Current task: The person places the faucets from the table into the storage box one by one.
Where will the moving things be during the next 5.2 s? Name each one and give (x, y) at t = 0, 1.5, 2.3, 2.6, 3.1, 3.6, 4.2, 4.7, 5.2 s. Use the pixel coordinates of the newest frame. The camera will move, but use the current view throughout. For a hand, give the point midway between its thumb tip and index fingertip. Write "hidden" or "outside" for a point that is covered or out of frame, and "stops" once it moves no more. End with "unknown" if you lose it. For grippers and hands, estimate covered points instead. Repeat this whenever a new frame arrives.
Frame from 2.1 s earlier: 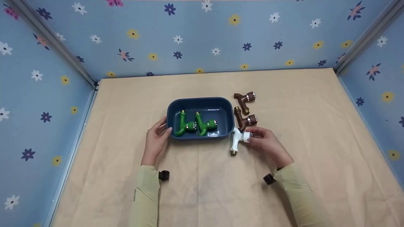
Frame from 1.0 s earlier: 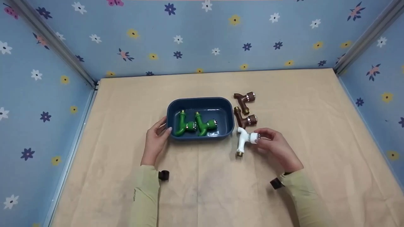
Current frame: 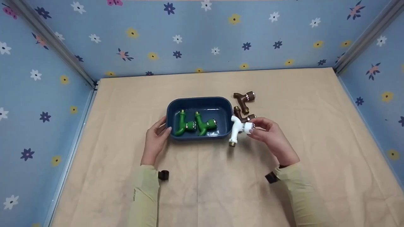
white faucet: (238, 127) (215, 118) (204, 117) (202, 117) (197, 115) (195, 117) (191, 118) (187, 120) (184, 120)
right hand: (245, 124) (221, 114) (209, 114) (206, 114) (201, 113) (198, 114) (195, 114) (190, 115) (187, 113)

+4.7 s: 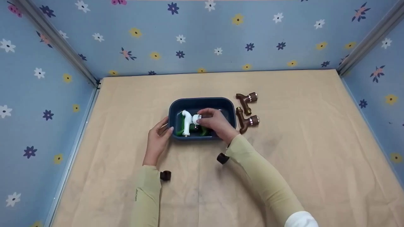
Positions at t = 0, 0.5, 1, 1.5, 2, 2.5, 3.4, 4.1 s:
right hand: (192, 115) (190, 113) (190, 112) (192, 109) (198, 107) (201, 107) (221, 106) (233, 107)

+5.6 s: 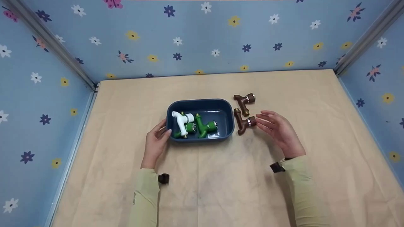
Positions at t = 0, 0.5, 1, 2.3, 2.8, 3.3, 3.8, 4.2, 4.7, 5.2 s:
right hand: (260, 111) (262, 113) (262, 114) (257, 111) (254, 111) (249, 115) (248, 116) (247, 117) stops

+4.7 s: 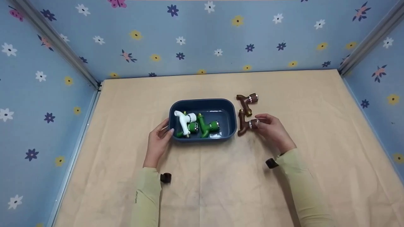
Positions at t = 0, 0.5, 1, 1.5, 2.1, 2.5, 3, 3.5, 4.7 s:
brown faucet: (244, 125) (244, 126) (246, 128) (247, 128) (246, 124) (241, 122) (231, 123) (219, 124) (208, 125)
right hand: (251, 118) (250, 120) (253, 123) (256, 123) (254, 119) (249, 117) (238, 118) (227, 117) (211, 119)

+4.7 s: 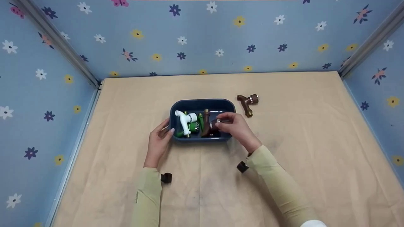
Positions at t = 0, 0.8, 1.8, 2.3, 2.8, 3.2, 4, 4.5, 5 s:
right hand: (212, 119) (207, 120) (209, 117) (212, 114) (215, 113) (216, 113) (224, 112) (234, 111) (243, 111)

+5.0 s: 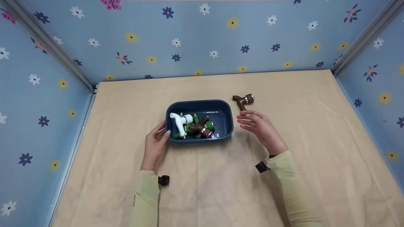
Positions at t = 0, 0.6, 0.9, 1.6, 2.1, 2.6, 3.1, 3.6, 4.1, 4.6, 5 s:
right hand: (239, 111) (247, 114) (250, 114) (257, 108) (255, 102) (252, 99) (252, 94) (252, 90) (251, 91) (250, 94) (246, 97)

